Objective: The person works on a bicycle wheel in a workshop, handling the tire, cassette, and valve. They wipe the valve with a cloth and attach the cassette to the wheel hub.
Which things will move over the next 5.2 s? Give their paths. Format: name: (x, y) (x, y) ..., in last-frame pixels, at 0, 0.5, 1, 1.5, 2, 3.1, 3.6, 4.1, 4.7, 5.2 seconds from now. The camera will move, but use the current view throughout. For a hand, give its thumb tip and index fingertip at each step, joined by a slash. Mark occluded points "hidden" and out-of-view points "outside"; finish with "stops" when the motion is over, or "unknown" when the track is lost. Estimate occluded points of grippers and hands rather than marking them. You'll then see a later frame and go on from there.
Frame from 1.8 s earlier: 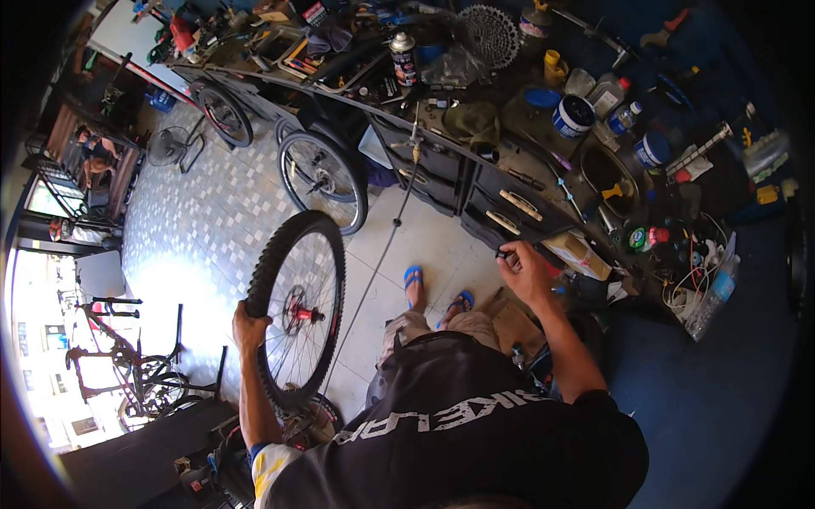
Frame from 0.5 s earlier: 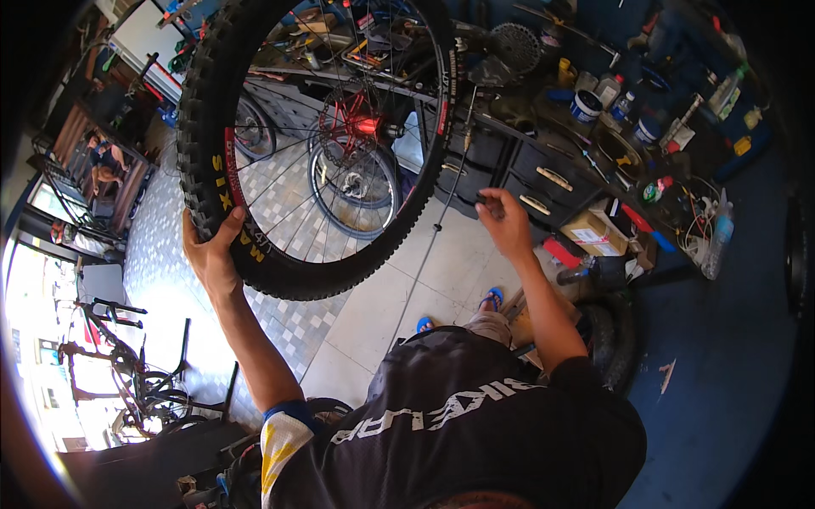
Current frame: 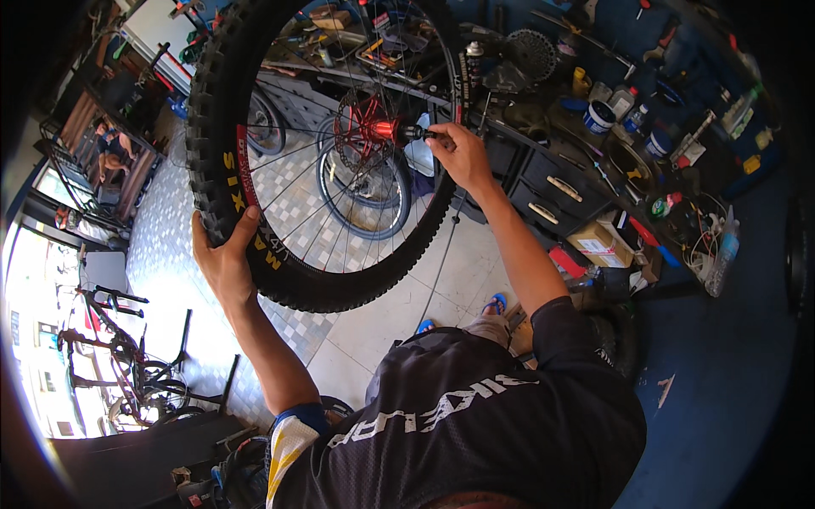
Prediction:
left hand: (253, 208)/(228, 199) (254, 209)/(228, 199) (249, 210)/(224, 197) (245, 213)/(219, 196) (245, 208)/(222, 195) (239, 207)/(219, 196) (241, 205)/(223, 200) (269, 216)/(234, 206) (278, 222)/(242, 208) (278, 218)/(242, 205)
right hand: (428, 141)/(431, 128) (424, 139)/(428, 128) (422, 138)/(428, 127) (417, 140)/(424, 130) (416, 125)/(424, 133) (417, 87)/(410, 97) (419, 127)/(425, 111) (433, 143)/(444, 145) (437, 151)/(446, 140) (435, 142)/(442, 153)

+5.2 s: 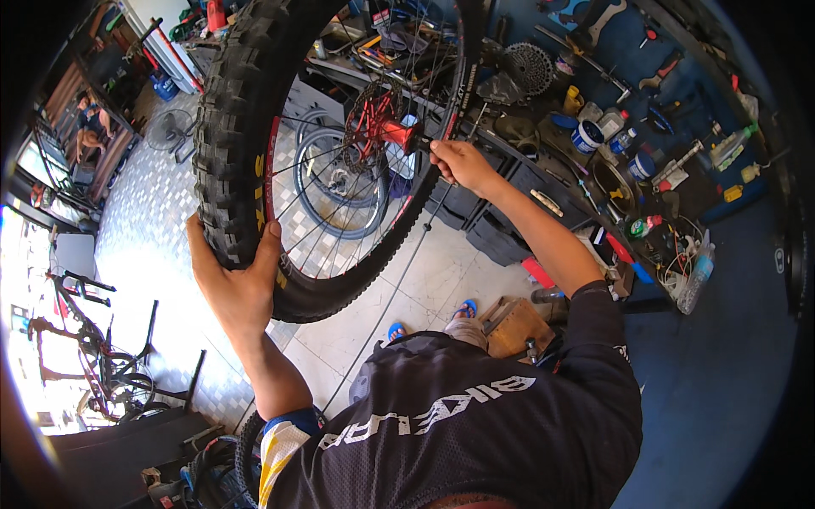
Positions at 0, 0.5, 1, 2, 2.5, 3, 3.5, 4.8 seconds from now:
knobby-tire bicycle wheel with red hub: (348, 143) (346, 141) (347, 140) (348, 140) (347, 139) (349, 140) (348, 140) (350, 250)
left hand: (269, 221)/(229, 203) (266, 220)/(230, 206) (264, 220)/(229, 206) (267, 224)/(228, 206) (267, 223)/(229, 207) (266, 223)/(229, 207) (264, 224)/(226, 209) (344, 229)/(349, 211)
right hand: (428, 148)/(434, 160) (429, 145)/(433, 161) (426, 155)/(437, 150) (425, 156)/(440, 153) (432, 131)/(420, 163) (415, 138)/(423, 156) (410, 144)/(423, 155) (546, 108)/(557, 104)

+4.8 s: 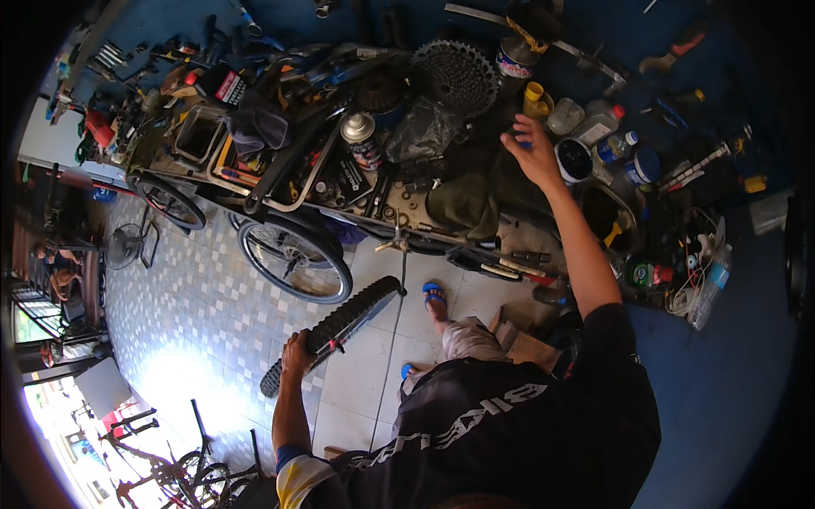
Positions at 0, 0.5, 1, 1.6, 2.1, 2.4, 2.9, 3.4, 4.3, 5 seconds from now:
knobby-tire bicycle wheel with red hub: (332, 336) (350, 292) (349, 282) (338, 285) stops
black bicycle cassette: (455, 79) (456, 77) (448, 68) (398, 314) (454, 301) (506, 269) (499, 256) (480, 282) (460, 337) (456, 319)
left hand: (314, 354)/(310, 332) (334, 293)/(342, 272) (358, 275)/(346, 249) (330, 323)/(367, 277) (396, 332)/(411, 280) (453, 302)/(456, 257) (458, 298)/(446, 250) (457, 326)/(425, 262) (444, 366)/(412, 296) (437, 356)/(412, 295)
right hand: (502, 137)/(517, 117) (475, 108)/(485, 106) (482, 100)/(483, 97) (475, 320)/(449, 323) (592, 223)/(606, 191) (569, 196)/(578, 161) (556, 188)/(562, 157) (536, 288)/(502, 263) (492, 329)/(460, 300) (522, 304)/(452, 291)

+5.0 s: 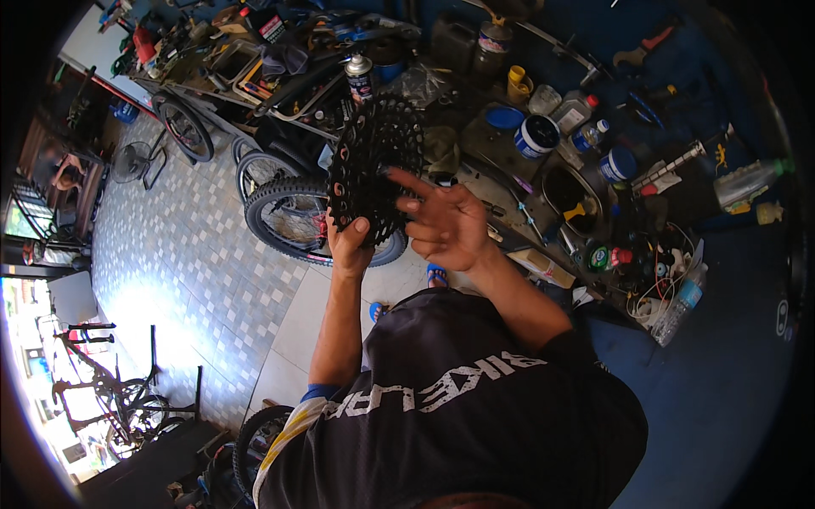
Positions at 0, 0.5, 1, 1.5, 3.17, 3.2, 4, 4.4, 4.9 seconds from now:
black bicycle cassette: (377, 171) (379, 169) (406, 163) (395, 162) (370, 198) (370, 197) (364, 181) (365, 176) (363, 188)
left hand: (360, 222)/(356, 174) (361, 219)/(358, 171) (386, 209)/(375, 163) (369, 202)/(358, 162) (341, 194)/(357, 163) (340, 195)/(354, 161) (341, 222)/(354, 169) (352, 230)/(343, 173) (307, 221)/(330, 181)
right hand: (445, 190)/(388, 172) (441, 192)/(391, 171) (469, 191)/(427, 179) (522, 157)/(542, 140) (425, 222)/(383, 199) (424, 224)/(383, 199) (417, 216)/(381, 184) (409, 223)/(379, 178) (518, 145)/(538, 131)

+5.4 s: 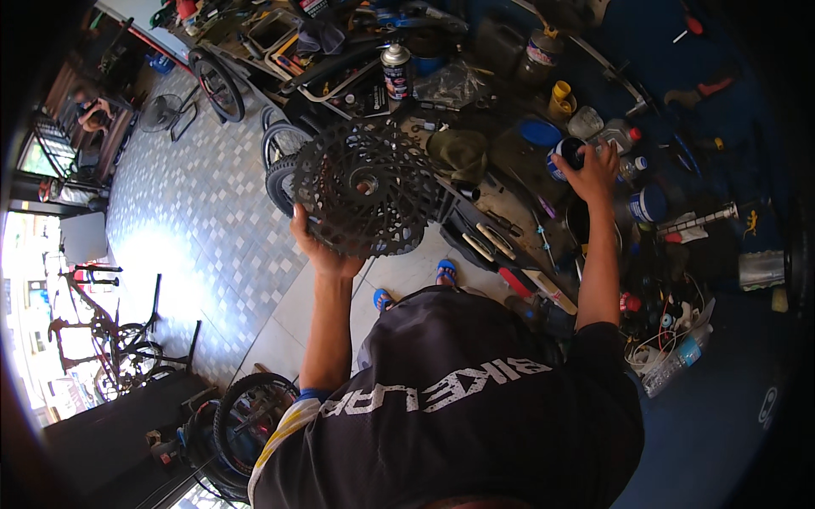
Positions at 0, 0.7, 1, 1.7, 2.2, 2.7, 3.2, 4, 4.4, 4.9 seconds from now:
black bicycle cassette: (365, 186) (366, 208) (364, 206) (372, 197) (363, 182) (347, 174) (342, 175) (341, 172) (330, 177) (368, 185)
left hand: (285, 205)/(334, 166) (294, 151)/(373, 164) (294, 150)/(374, 161) (312, 144)/(381, 153) (331, 185)/(346, 145) (294, 209)/(326, 164) (306, 224)/(319, 162) (314, 226)/(310, 164) (304, 217)/(320, 173) (332, 212)/(351, 180)
right hand: (556, 157)/(580, 149) (421, 182)/(371, 203) (414, 182)/(374, 193) (422, 186)/(386, 188) (413, 208)/(377, 179) (400, 204)/(364, 175) (384, 195)/(349, 178) (370, 228)/(340, 177) (379, 233)/(343, 187) (407, 228)/(378, 192)

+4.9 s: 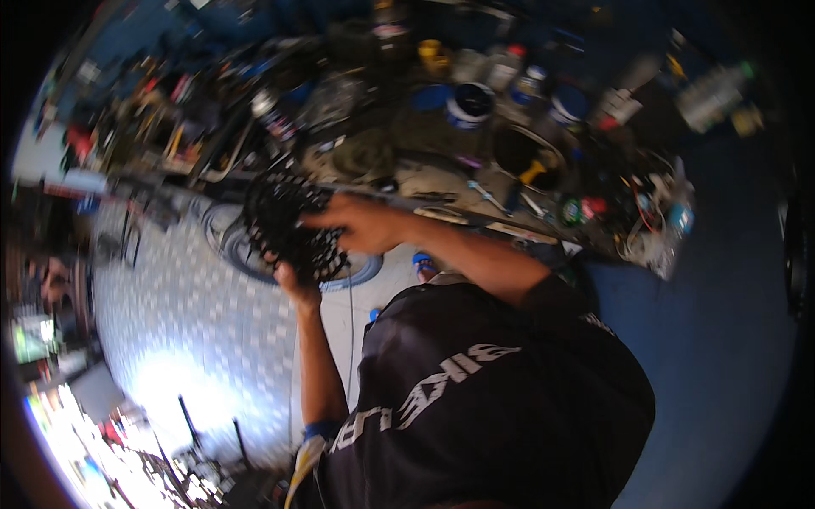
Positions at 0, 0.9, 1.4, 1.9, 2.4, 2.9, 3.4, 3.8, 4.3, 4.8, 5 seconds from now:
black bicycle cassette: (297, 227) (316, 204) (304, 196) (254, 254) (221, 284) (219, 288) (234, 288) (226, 296) (215, 291) (215, 287) (216, 284)
dark olive wiping cloth: hidden (624, 146) (631, 133) (409, 214) (235, 302) (250, 298) (217, 296) (265, 269) (251, 271) (227, 253) (240, 272)
left hand: (277, 266)/(282, 230) (262, 238)/(282, 203) (239, 245)/(269, 194) (209, 303)/(228, 249) (200, 333)/(208, 285) (188, 332)/(198, 281) (191, 329)/(201, 275) (195, 339)/(199, 287) (191, 333)/(194, 282) (197, 328)/(201, 282) (197, 326)/(204, 280)
right hand: (345, 248)/(304, 229) (617, 153)/(621, 152) (660, 125)/(660, 124) (393, 184)/(375, 178) (266, 320)/(231, 311) (272, 306)/(238, 303) (243, 279)/(222, 295) (294, 276)/(259, 276) (270, 284)/(249, 278) (251, 277)/(231, 265) (260, 291)/(240, 275)

